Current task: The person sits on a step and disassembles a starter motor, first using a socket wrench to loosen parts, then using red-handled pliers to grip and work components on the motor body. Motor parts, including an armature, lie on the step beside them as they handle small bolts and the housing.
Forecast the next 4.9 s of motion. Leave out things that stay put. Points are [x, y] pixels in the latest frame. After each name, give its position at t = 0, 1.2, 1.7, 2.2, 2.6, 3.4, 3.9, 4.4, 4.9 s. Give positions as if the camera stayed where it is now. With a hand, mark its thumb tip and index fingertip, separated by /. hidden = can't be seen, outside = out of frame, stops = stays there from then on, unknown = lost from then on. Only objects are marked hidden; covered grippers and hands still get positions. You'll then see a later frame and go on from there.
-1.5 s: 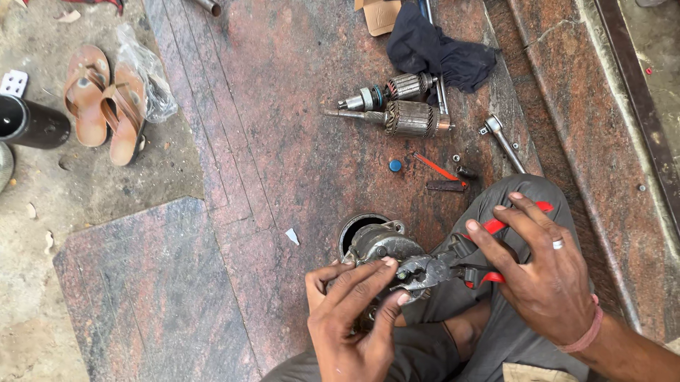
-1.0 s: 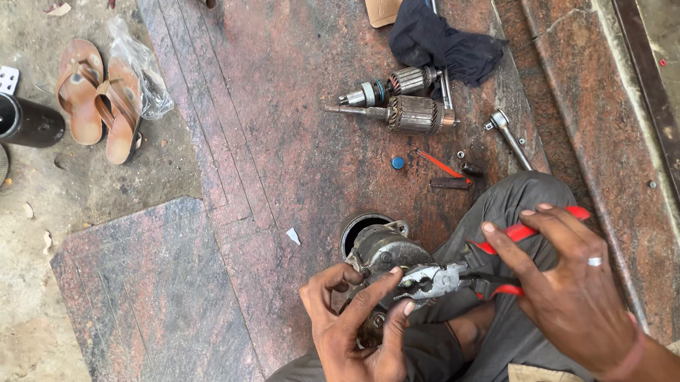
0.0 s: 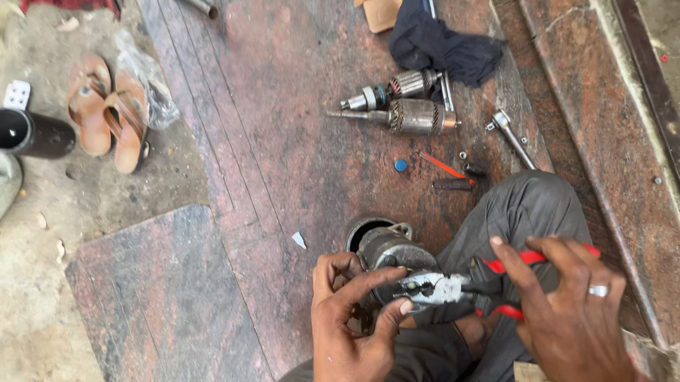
red-handled pliers: [483, 284] [483, 293] [451, 318] [486, 292] [470, 257] [468, 268] [477, 261] [483, 268] [482, 260]
left hand: [409, 309]/[394, 272] [409, 331]/[382, 253] [407, 330]/[393, 275] [387, 300]/[360, 255] [394, 286]/[384, 250] [397, 289]/[386, 265] [411, 305]/[391, 278] [418, 316]/[395, 292] [430, 317]/[397, 304]
right hand: [516, 309]/[498, 248] [500, 342]/[483, 283] [501, 376]/[462, 333] [508, 335]/[477, 285] [501, 289]/[446, 246] [501, 281]/[485, 228] [517, 267]/[479, 222] [520, 271]/[484, 232] [517, 256]/[475, 215]

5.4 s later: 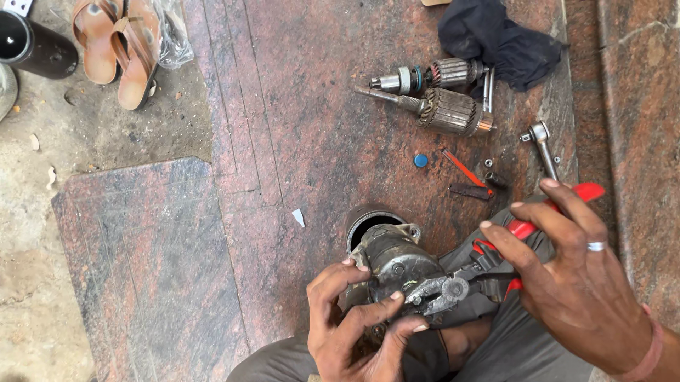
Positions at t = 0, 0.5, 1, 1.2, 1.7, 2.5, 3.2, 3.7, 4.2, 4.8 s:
red-handled pliers: [487, 267] [489, 269] [480, 266] [486, 263] [493, 276] [490, 266] [488, 267] [492, 271] [487, 274] [510, 260]
left hand: [429, 327]/[395, 301] [427, 323]/[395, 301] [418, 316]/[391, 292] [423, 320]/[394, 296] [432, 324]/[395, 306] [432, 316]/[393, 304] [436, 327]/[397, 304] [437, 327]/[396, 308] [441, 344]/[389, 286] [401, 277]/[354, 229]
right hand: [528, 265]/[486, 229] [514, 269]/[495, 234] [517, 273]/[487, 233] [522, 264]/[488, 228] [526, 280]/[499, 239] [506, 246]/[497, 216] [511, 256]/[486, 225] [517, 263]/[494, 233] [521, 282]/[484, 231] [520, 295]/[488, 260]

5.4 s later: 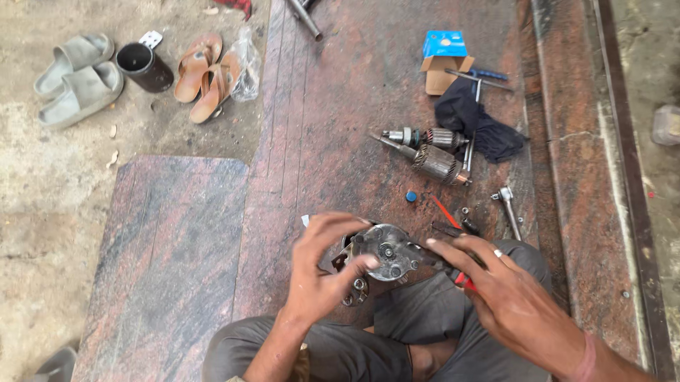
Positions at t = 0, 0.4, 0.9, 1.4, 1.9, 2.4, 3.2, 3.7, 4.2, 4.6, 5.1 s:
red-handled pliers: [455, 272] [438, 249] [458, 266] [458, 271] [460, 273] [463, 280] [463, 281] [466, 274] [467, 280] [464, 283] [455, 273]
left hand: [375, 261]/[361, 224] [384, 280]/[373, 244] [388, 296]/[381, 272] [384, 298]/[383, 270] [395, 307]/[383, 274] [396, 303]/[384, 273] [404, 303]/[386, 282] [400, 302]/[390, 274] [402, 301]/[390, 276] [400, 301]/[390, 279] [392, 288]/[384, 271]
right hand: [473, 294]/[434, 239] [453, 274]/[417, 242] [486, 270]/[447, 227] [494, 277]/[444, 230] [504, 279]/[449, 232] [503, 285]/[455, 238] [492, 282]/[457, 238] [503, 281]/[454, 245] [498, 276]/[456, 237] [495, 281]/[461, 240] [472, 263]/[456, 238]

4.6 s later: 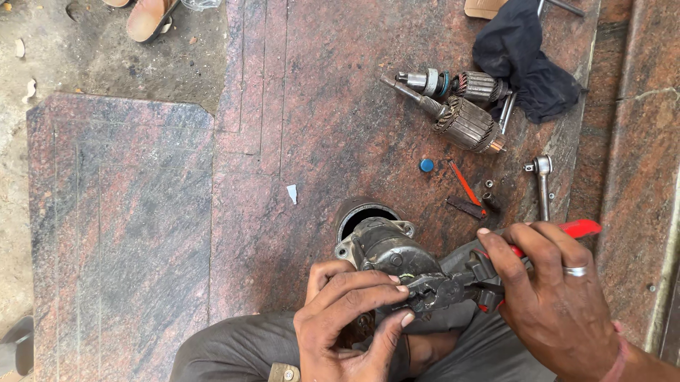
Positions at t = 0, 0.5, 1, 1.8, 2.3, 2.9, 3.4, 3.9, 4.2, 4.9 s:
red-handled pliers: [480, 278] [471, 267] [466, 232] [485, 239] [488, 234] [490, 237] [483, 239] [488, 238] [490, 240] [499, 238]
left hand: [411, 318]/[400, 292] [401, 299]/[393, 282] [414, 303]/[396, 286] [422, 300]/[407, 284] [426, 295]/[409, 280] [429, 298]/[407, 282] [420, 304]/[405, 284] [425, 304]/[406, 282] [431, 303]/[410, 291] [441, 308]/[413, 295]
right hand: [515, 275]/[486, 232] [492, 255]/[480, 227] [490, 223]/[457, 196] [502, 215]/[473, 188] [515, 223]/[469, 197] [514, 223]/[473, 195] [501, 211]/[478, 192] [517, 227]/[464, 195] [521, 227]/[468, 193] [514, 237]/[484, 185]

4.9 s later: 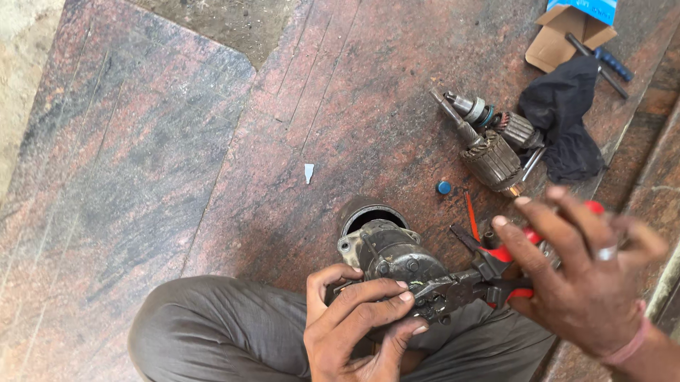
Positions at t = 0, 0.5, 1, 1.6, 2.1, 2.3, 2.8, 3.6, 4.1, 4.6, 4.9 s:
red-handled pliers: [494, 276] [490, 277] [490, 263] [496, 250] [498, 251] [499, 249] [495, 245] [479, 241] [492, 267] [499, 275] [500, 275]
left hand: [426, 325]/[404, 304] [424, 325]/[403, 308] [426, 322]/[397, 310] [438, 309]/[404, 297] [437, 307]/[407, 294] [441, 309]/[408, 296] [457, 332]/[377, 283] [377, 295]/[386, 229] [372, 303]/[391, 237] [373, 311]/[390, 243] [373, 312]/[391, 244]
right hand: [506, 280]/[499, 221] [503, 273]/[512, 219] [528, 229]/[488, 207] [523, 250]/[490, 199] [529, 256]/[487, 204] [531, 260]/[492, 206] [529, 256]/[477, 202] [520, 243]/[478, 202] [537, 285]/[498, 228] [545, 290]/[496, 238] [533, 280]/[502, 232]

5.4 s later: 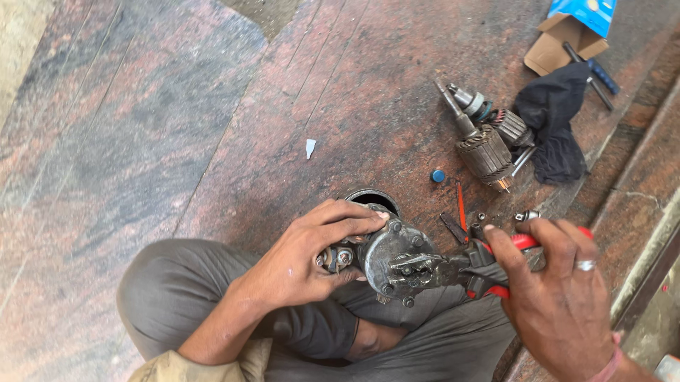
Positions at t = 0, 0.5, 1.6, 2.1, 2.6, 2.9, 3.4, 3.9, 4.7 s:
red-handled pliers: [479, 267] [465, 277] [445, 281] [433, 286] [433, 296] [423, 301] [415, 298] [421, 290] [419, 293]
grey metal starter motor: [388, 256] [383, 255] [380, 252] [382, 252] [377, 253] [375, 254] [370, 251] stops
left hand: [358, 281]/[380, 221] [362, 298]/[378, 218] [376, 272]/[384, 235] [372, 263]/[385, 228] [368, 272]/[382, 240] [363, 272]/[374, 245] [355, 271]/[368, 246] [360, 270]/[373, 244] [357, 278]/[365, 250]
right hand: [511, 282]/[491, 228] [488, 295]/[486, 244] [466, 309]/[467, 242] [460, 332]/[450, 253] [454, 324]/[452, 269] [445, 333]/[453, 273] [425, 330]/[456, 279] [435, 326]/[463, 263] [433, 321]/[454, 269]

